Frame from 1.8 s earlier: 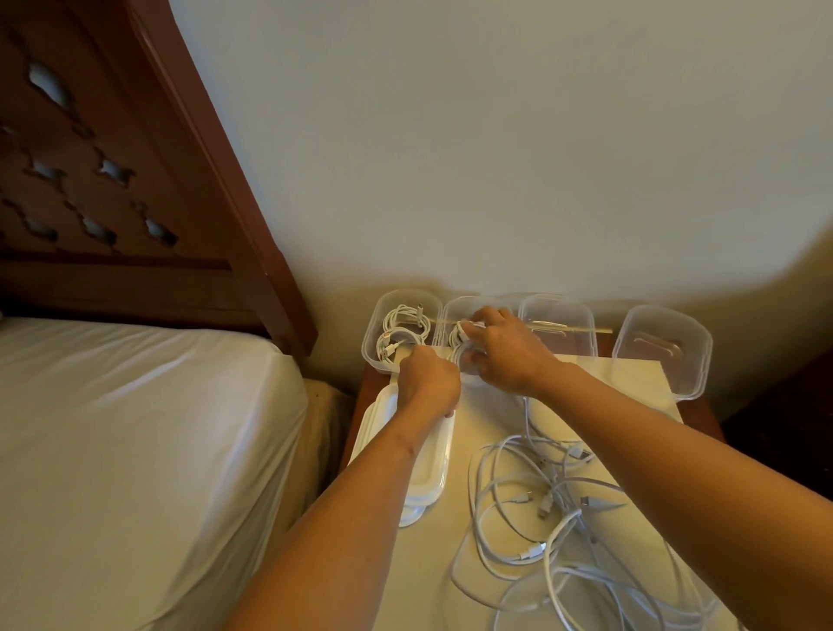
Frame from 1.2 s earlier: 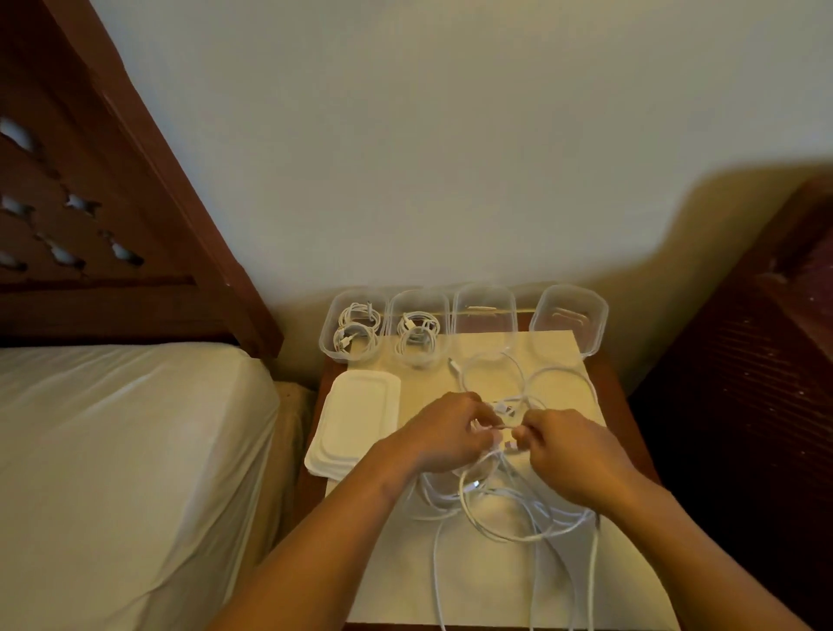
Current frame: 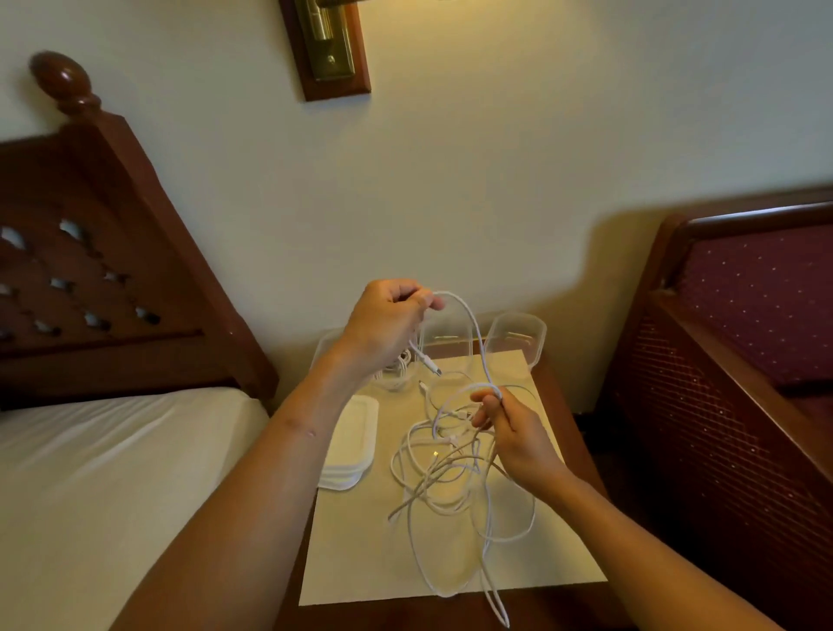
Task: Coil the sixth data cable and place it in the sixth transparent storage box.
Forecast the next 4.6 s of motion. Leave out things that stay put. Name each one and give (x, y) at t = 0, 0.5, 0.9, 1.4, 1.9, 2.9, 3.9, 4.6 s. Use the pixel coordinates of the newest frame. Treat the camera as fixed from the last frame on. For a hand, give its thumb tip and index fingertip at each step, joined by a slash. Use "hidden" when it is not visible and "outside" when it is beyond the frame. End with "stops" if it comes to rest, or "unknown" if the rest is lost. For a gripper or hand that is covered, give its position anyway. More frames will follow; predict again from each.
white data cable: (479, 345) (469, 353) (448, 340) (473, 325) (448, 354) (406, 332) (400, 301) (349, 278)
left hand: (420, 293)/(436, 311) (450, 306)/(458, 336) (405, 267)/(413, 292) (449, 282)/(455, 314) (474, 348)/(429, 301) (360, 274)/(349, 314) (399, 282)/(411, 293) (366, 272)/(357, 290)
right hand: (489, 396)/(470, 401) (470, 388)/(470, 395) (485, 364)/(477, 375) (478, 378)/(475, 396) (479, 358)/(475, 383) (466, 412)/(459, 390) (485, 442)/(471, 412) (462, 393)/(449, 413)

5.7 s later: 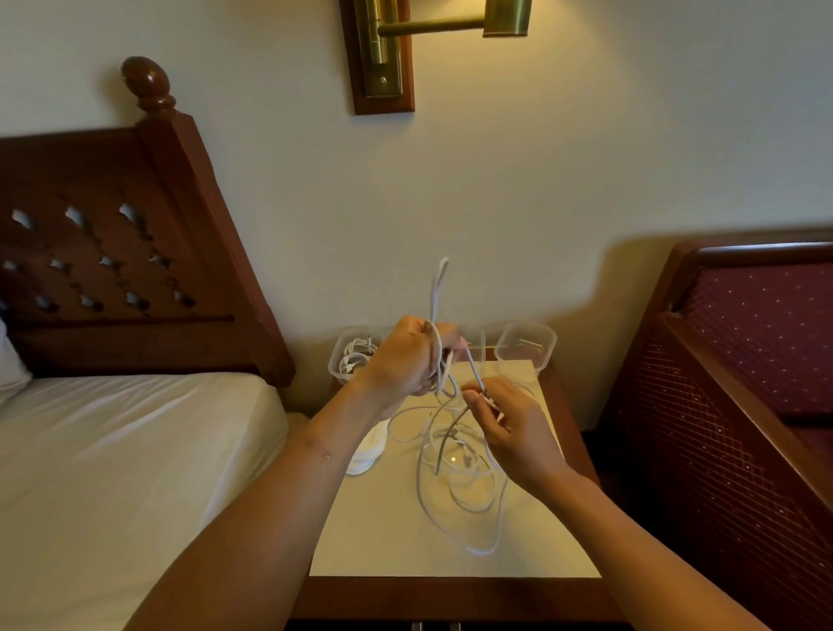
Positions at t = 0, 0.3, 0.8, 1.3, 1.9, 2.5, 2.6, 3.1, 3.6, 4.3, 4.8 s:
white data cable: (439, 338) (379, 283) (428, 362) (544, 469) (529, 457) (506, 499) (502, 486) (466, 463) (510, 461) (492, 439) (502, 482)
tangle of white cables: (462, 466) (464, 464) (492, 595) stops
left hand: (461, 339)/(444, 364) (407, 283)/(392, 305) (449, 368)/(438, 396) (513, 550)/(519, 442) (507, 393)/(503, 469) (493, 400)/(573, 462) (495, 401)/(567, 443) (473, 397)/(505, 398) (510, 429)/(547, 494) (509, 394)/(543, 384) (503, 448)/(539, 504)
right hand: (470, 392)/(461, 393) (502, 447)/(474, 406) (512, 345)/(473, 372) (562, 363)/(524, 369) (524, 424)/(501, 414) (513, 413)/(493, 408) (507, 413)/(485, 406) (465, 510)/(486, 545) (521, 457)/(527, 447) (486, 487)/(482, 514) (524, 483)/(546, 473)

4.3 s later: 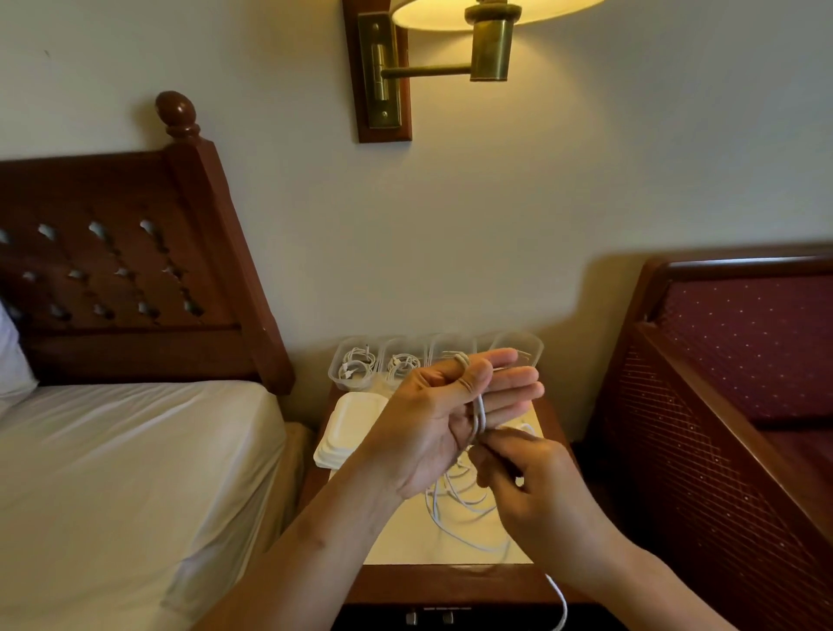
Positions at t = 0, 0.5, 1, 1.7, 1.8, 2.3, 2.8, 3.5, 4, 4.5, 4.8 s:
white data cable: (478, 410) (485, 442) (481, 438) (481, 444) (485, 445) (500, 427) (473, 400) (479, 431) (476, 415) (483, 416) (495, 419)
left hand: (491, 370)/(520, 363) (486, 417)/(518, 467) (486, 375)/(545, 397) (493, 399)/(499, 437) (502, 409)/(520, 461) (513, 401)/(547, 455) (486, 364)/(515, 384) (494, 400)/(503, 460) (467, 375)/(432, 409) (482, 366)/(491, 400) (475, 369)/(500, 407)
right hand: (473, 454)/(469, 475) (502, 435)/(520, 428) (491, 423)/(467, 415) (492, 452)/(497, 461) (499, 439)/(517, 446) (514, 388)/(494, 401) (481, 460)/(469, 479) (494, 404)/(506, 399) (494, 393)/(473, 410) (496, 392)/(485, 390) (508, 391)/(498, 386)

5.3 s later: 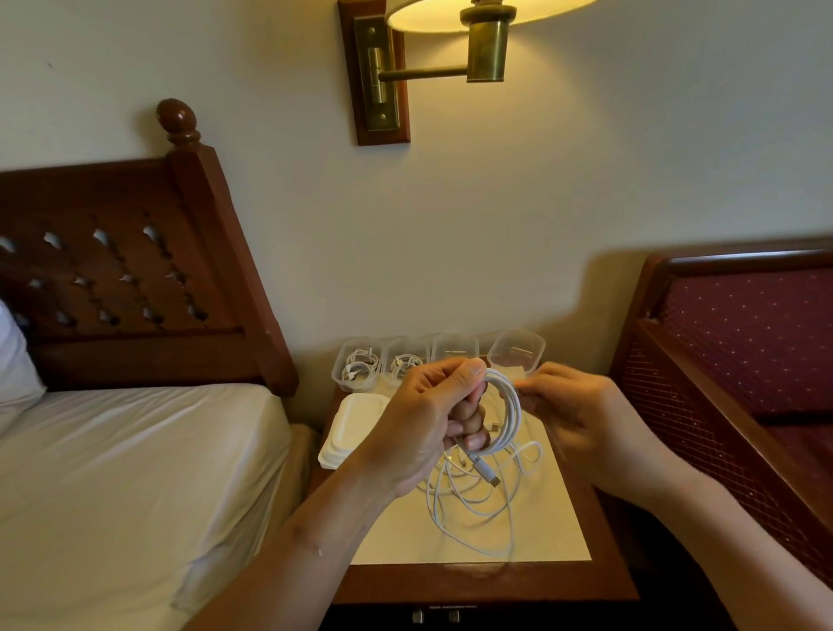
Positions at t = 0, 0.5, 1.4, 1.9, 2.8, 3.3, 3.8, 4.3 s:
white data cable: (497, 411) (496, 403) (489, 407) (477, 406) (495, 409) (487, 407) (492, 396) (493, 407)
left hand: (483, 365)/(468, 403) (478, 361)/(472, 398) (469, 364)/(481, 394) (462, 355)/(489, 378) (474, 359)/(491, 389) (473, 358)/(490, 389) (477, 356)/(496, 383) (475, 359)/(498, 384)
right hand: (527, 399)/(501, 384) (526, 350)/(517, 338) (510, 381)/(515, 359) (481, 400)/(474, 385) (492, 349)/(487, 351) (488, 405)/(484, 358) (488, 419)/(490, 367) (495, 376)/(491, 361)

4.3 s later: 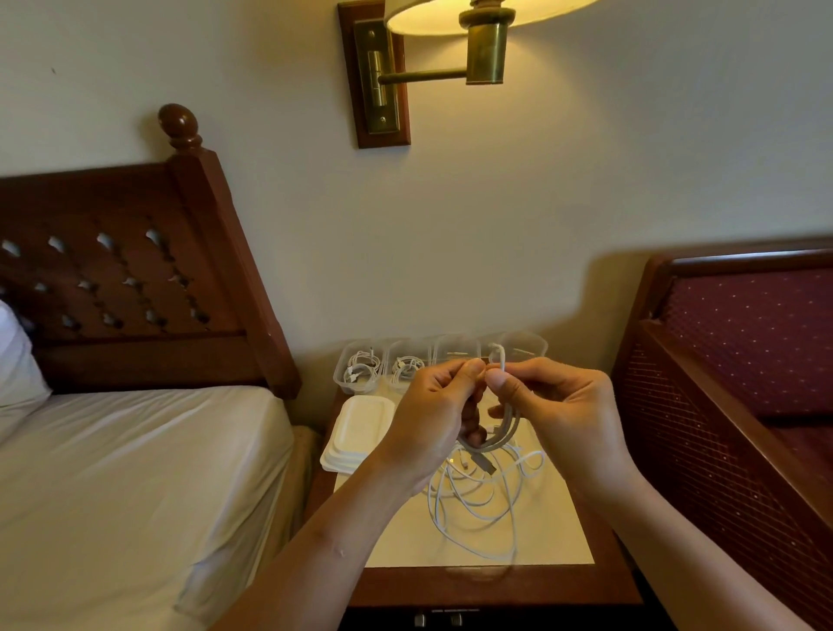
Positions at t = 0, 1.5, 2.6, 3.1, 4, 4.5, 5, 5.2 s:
white data cable: (493, 410) (495, 418) (492, 417) (500, 404) (490, 402) (498, 388) (495, 385) (489, 386)
left hand: (475, 362)/(498, 387) (489, 363)/(500, 401) (482, 370)/(483, 400) (472, 355)/(485, 390) (473, 346)/(485, 382) (471, 367)/(489, 376) (470, 385)/(473, 379) (469, 373)/(459, 358)
right hand: (495, 379)/(491, 364) (499, 405)/(491, 394) (503, 398)/(489, 376) (522, 387)/(523, 378) (500, 370)/(483, 375) (522, 366)/(505, 375) (519, 366)/(511, 372) (514, 366)/(502, 374)

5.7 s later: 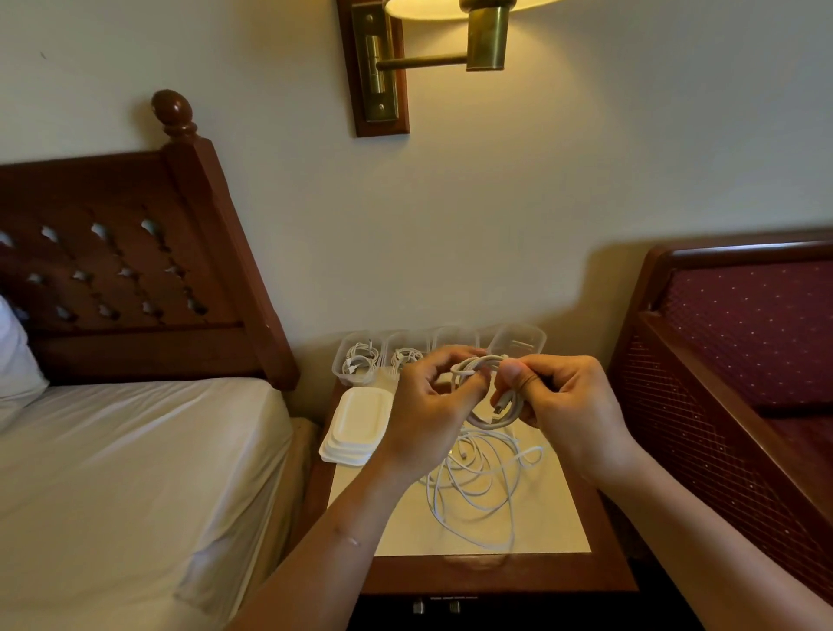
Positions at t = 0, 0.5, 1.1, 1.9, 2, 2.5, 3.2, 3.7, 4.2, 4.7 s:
white data cable: (487, 390) (497, 396) (489, 395) (475, 390) (475, 392) (490, 407) (482, 407) (488, 404) (490, 405) (480, 402)
left hand: (491, 370)/(486, 361) (475, 382)/(497, 394) (449, 403)/(462, 417) (472, 379)/(456, 398) (477, 380)/(479, 389) (460, 404)/(485, 417) (464, 408)/(475, 421) (442, 397)/(464, 413) (443, 397)/(454, 411) (450, 406)/(465, 415)
right hand: (509, 358)/(491, 379) (516, 359)/(499, 392) (512, 379)/(510, 378) (496, 363)/(482, 390) (499, 362)/(480, 394) (502, 442)/(488, 377) (496, 400)/(496, 370) (527, 397)/(516, 391) (537, 401)/(528, 401) (497, 388)/(498, 377)

